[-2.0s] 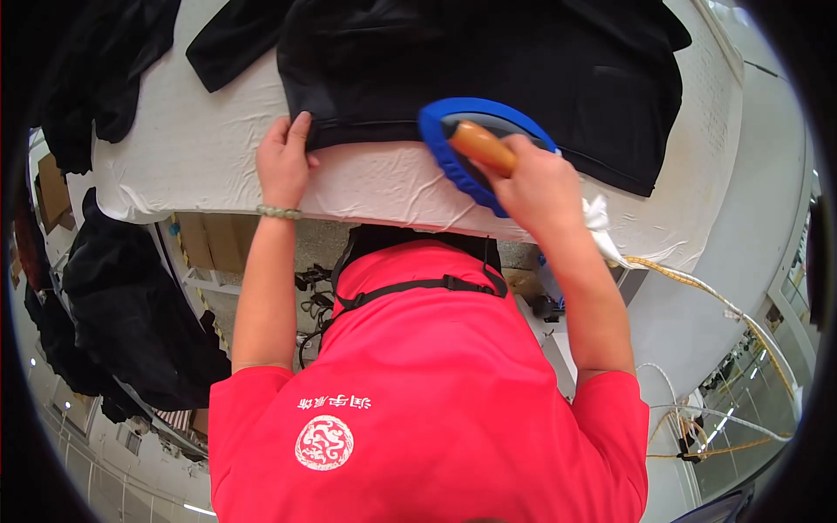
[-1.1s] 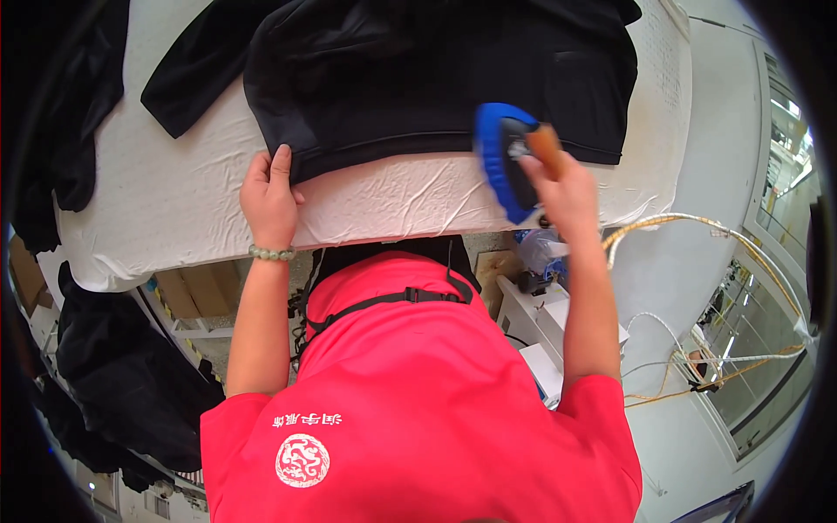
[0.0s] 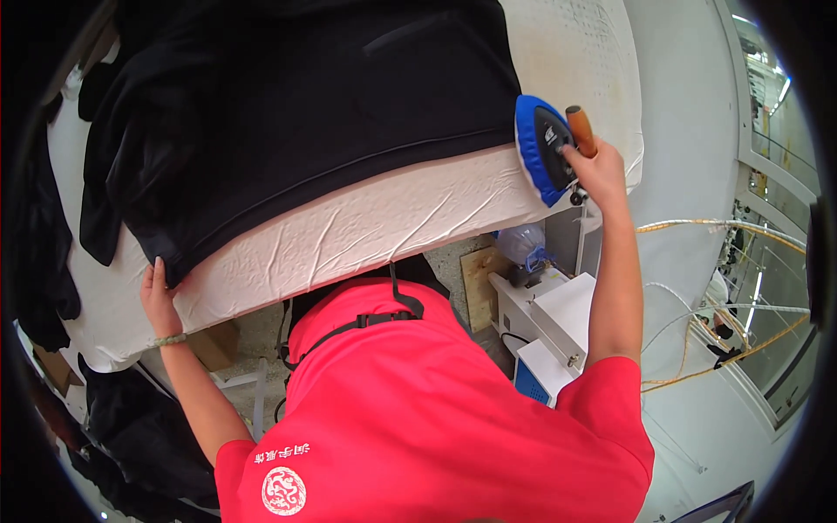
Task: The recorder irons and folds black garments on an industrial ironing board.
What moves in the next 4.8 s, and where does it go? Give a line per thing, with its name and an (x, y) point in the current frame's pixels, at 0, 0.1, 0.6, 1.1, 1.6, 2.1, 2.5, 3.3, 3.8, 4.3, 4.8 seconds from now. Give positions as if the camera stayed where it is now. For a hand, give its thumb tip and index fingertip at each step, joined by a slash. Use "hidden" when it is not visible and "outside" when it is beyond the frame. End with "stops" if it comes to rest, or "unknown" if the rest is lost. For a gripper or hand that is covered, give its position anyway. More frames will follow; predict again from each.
blue steam iron with wooden handle: (549, 148) (564, 128) (575, 119) (575, 119) (575, 119) (575, 119) (575, 119) (575, 119) (575, 119) (564, 114) (547, 161)
black jacket: (307, 105) (307, 105) (298, 102) (287, 113) (289, 118) (287, 113) (290, 112) (285, 107) (299, 94) (296, 108) (296, 108)
left hand: (151, 255)/(164, 260) (143, 248)/(158, 256) (127, 227)/(131, 250) (146, 215)/(152, 245) (145, 226)/(151, 229) (151, 227)/(154, 232) (151, 230)/(156, 239) (150, 230)/(156, 247) (158, 256)/(163, 257) (159, 262)/(157, 259) (157, 275)/(164, 268)
right hand: (561, 148)/(569, 150) (576, 130)/(585, 128) (507, 93)/(522, 113) (522, 87)/(525, 111) (532, 94)/(533, 112) (531, 97)/(531, 119) (529, 99)/(529, 122) (513, 110)/(521, 133) (439, 169)/(468, 133) (578, 110)/(602, 95) (554, 160)/(565, 154)

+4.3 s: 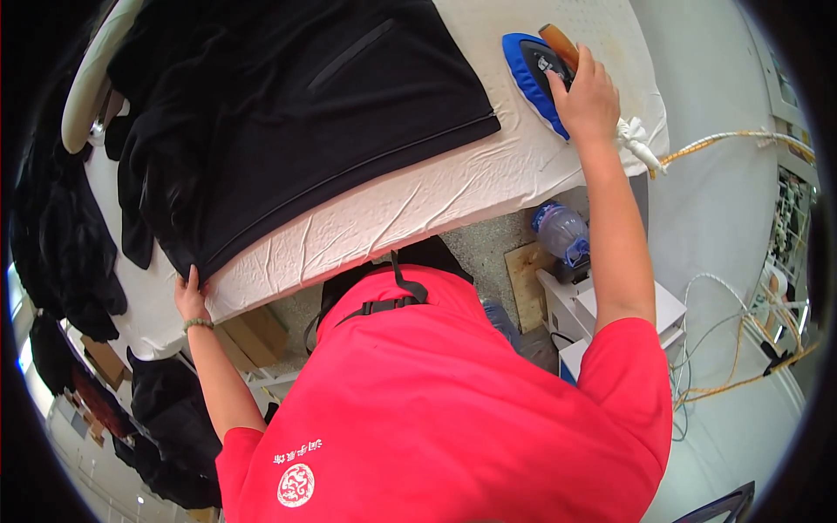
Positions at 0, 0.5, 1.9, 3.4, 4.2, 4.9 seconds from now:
blue steam iron with wooden handle: (543, 78) (535, 133) (549, 71) (559, 71) stops
black jacket: (294, 111) (294, 111) (264, 75) (294, 88) (304, 106) (282, 97)
left hand: (192, 267)/(192, 265) (188, 277)/(194, 271) (159, 177)/(174, 160) (201, 160)/(219, 144) (144, 234)/(152, 212) (58, 239)/(57, 220)
right hand: (555, 70)/(580, 48) (531, 130)/(549, 121) (545, 59)/(554, 51) (331, 303)/(321, 274) (522, 89)/(525, 66) (602, 137)/(598, 110)

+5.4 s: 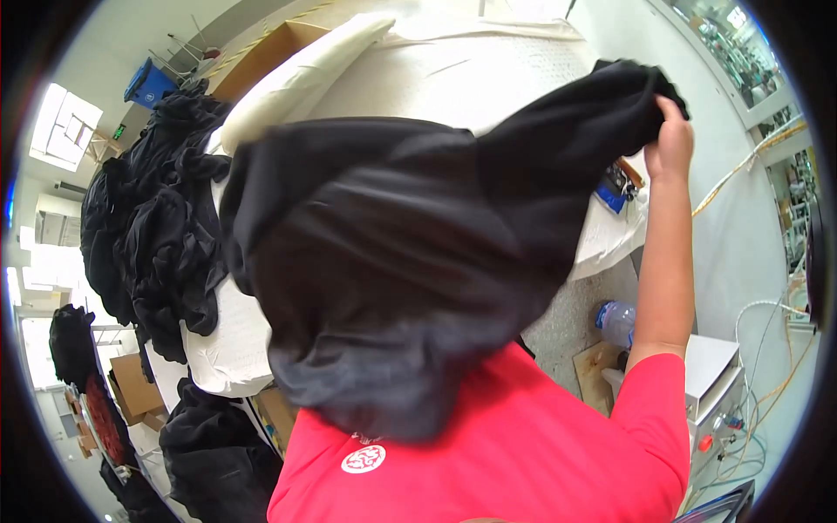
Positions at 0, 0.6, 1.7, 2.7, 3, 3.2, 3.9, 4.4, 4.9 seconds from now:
blue steam iron with wooden handle: (617, 184) (617, 184) (481, 215) (496, 173) (586, 166) (574, 159) (590, 159) stops
black jacket: (412, 248) (414, 220) (394, 226) (408, 251) (417, 246) (416, 251) (327, 121) (384, 190) (386, 216)
left hand: (167, 455)/(160, 444) (408, 186)/(422, 155) (469, 240)/(470, 213) (444, 272)/(411, 243) (439, 248)/(402, 224) (454, 250)/(417, 228) (254, 262)/(229, 248) (327, 246)/(284, 231) (358, 280)/(330, 269)
right hand: (665, 94)/(651, 85) (550, 128)/(558, 98) (516, 231)/(496, 204) (527, 164)/(519, 139) (587, 150)/(592, 143) (551, 139)/(561, 131) outside (539, 108)/(531, 112) (543, 145)/(538, 148)

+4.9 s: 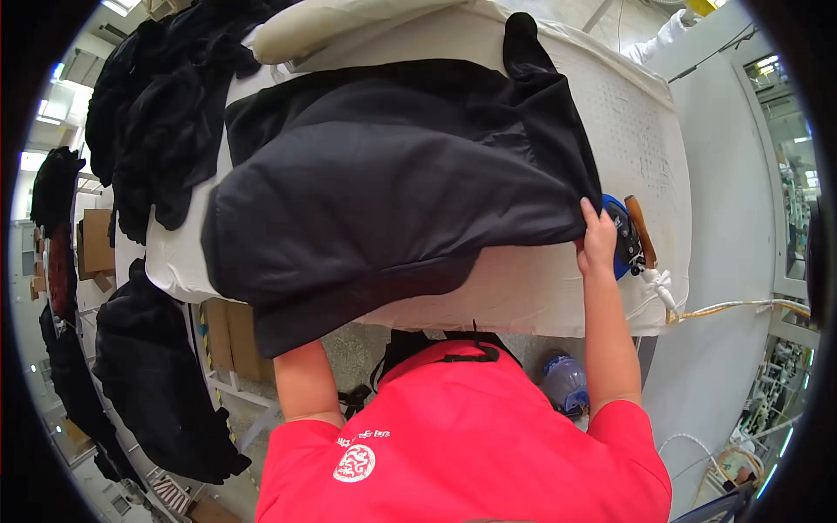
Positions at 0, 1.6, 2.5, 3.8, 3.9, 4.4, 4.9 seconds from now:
black jacket: (392, 190) (408, 173) (397, 182) (410, 185) stops
left hand: (332, 248)/(309, 222) (331, 209)/(297, 192) (352, 318)/(345, 297) (394, 422)/(418, 418) (394, 422)/(418, 418) (385, 424)/(407, 419) (384, 324)/(386, 323)
right hand: (586, 201)/(579, 200) (562, 210)/(556, 206) (582, 222)/(578, 224) (594, 309)/(591, 313) (597, 311)/(594, 315) (581, 330)/(579, 331) (545, 327)/(545, 336)

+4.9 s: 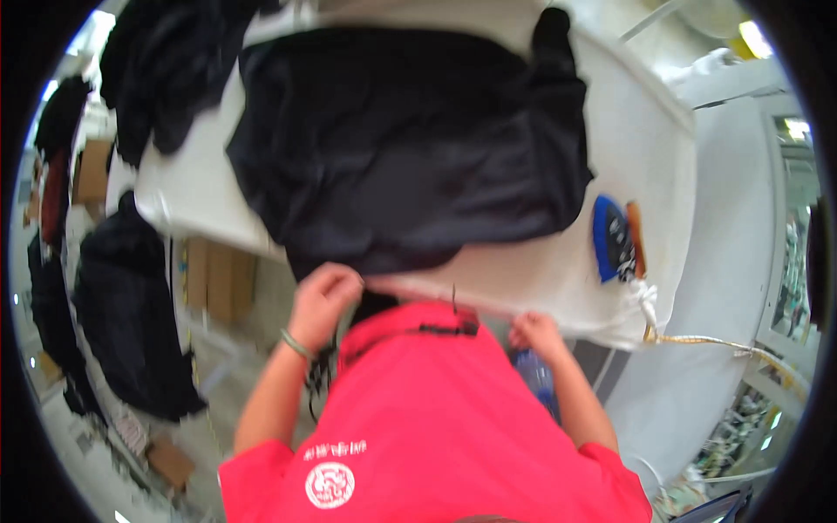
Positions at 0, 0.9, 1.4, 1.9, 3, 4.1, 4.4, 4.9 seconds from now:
black jacket: (412, 144) (412, 144) (412, 144) (397, 153) (410, 137) (416, 123) (413, 129) (412, 129)
left hand: (355, 284)/(358, 283) (429, 283)/(432, 276) (439, 310)/(442, 301) (255, 226)/(254, 230) (224, 222)/(241, 205) (243, 204)/(252, 185) (251, 208)/(257, 191) (256, 209)/(262, 193)
right hand: (516, 319)/(514, 328) (492, 289)/(489, 295) (491, 289)/(488, 296) (526, 214)/(519, 216) (563, 200)/(559, 193) (587, 179)/(575, 179) (573, 200)/(562, 197) (563, 206)/(552, 207)

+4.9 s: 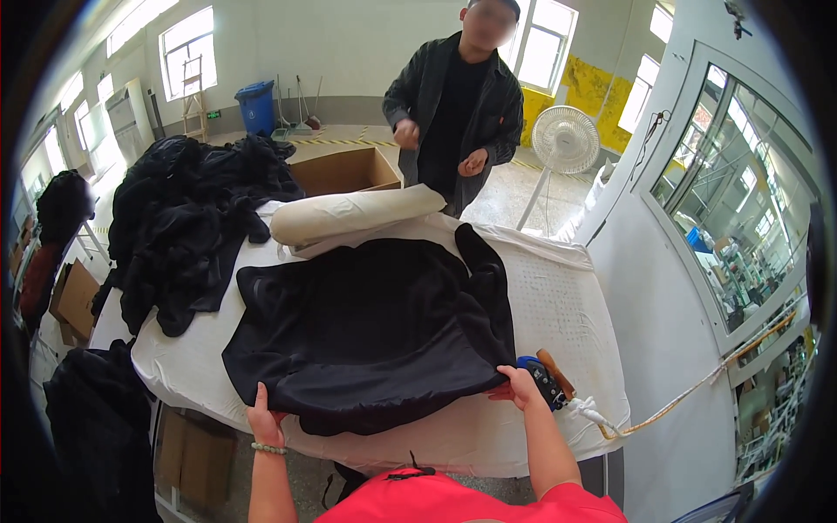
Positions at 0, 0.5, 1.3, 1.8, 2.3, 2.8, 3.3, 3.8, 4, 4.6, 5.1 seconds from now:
blue steam iron with wooden handle: (545, 382) (545, 382) (545, 382) (545, 382) (545, 382) (545, 382) (545, 382) (545, 382) (545, 382) (548, 383) (450, 360)
black jacket: (373, 335) (380, 336) (375, 332) (373, 346) (367, 348) (372, 341) (376, 326) (379, 348) (375, 352) (377, 357) (329, 347)
left hand: (258, 384)/(261, 375) (222, 390)/(234, 376) (266, 387)/(273, 384) (263, 424)/(272, 424) (116, 332)/(104, 335) (285, 411)/(284, 420) (238, 370)/(246, 364) (263, 408)/(259, 404) (264, 392)/(269, 394) (257, 384)/(271, 382) (234, 376)/(262, 363)
right hand: (499, 368)/(492, 372) (524, 353)/(511, 354) (502, 357)/(495, 359) (508, 381)/(503, 381) (502, 382)/(497, 388) (494, 385)/(486, 391) (514, 339)/(508, 343) (503, 379)/(502, 384) (509, 385)/(511, 391) (554, 372)/(565, 365) (454, 353)/(465, 357)

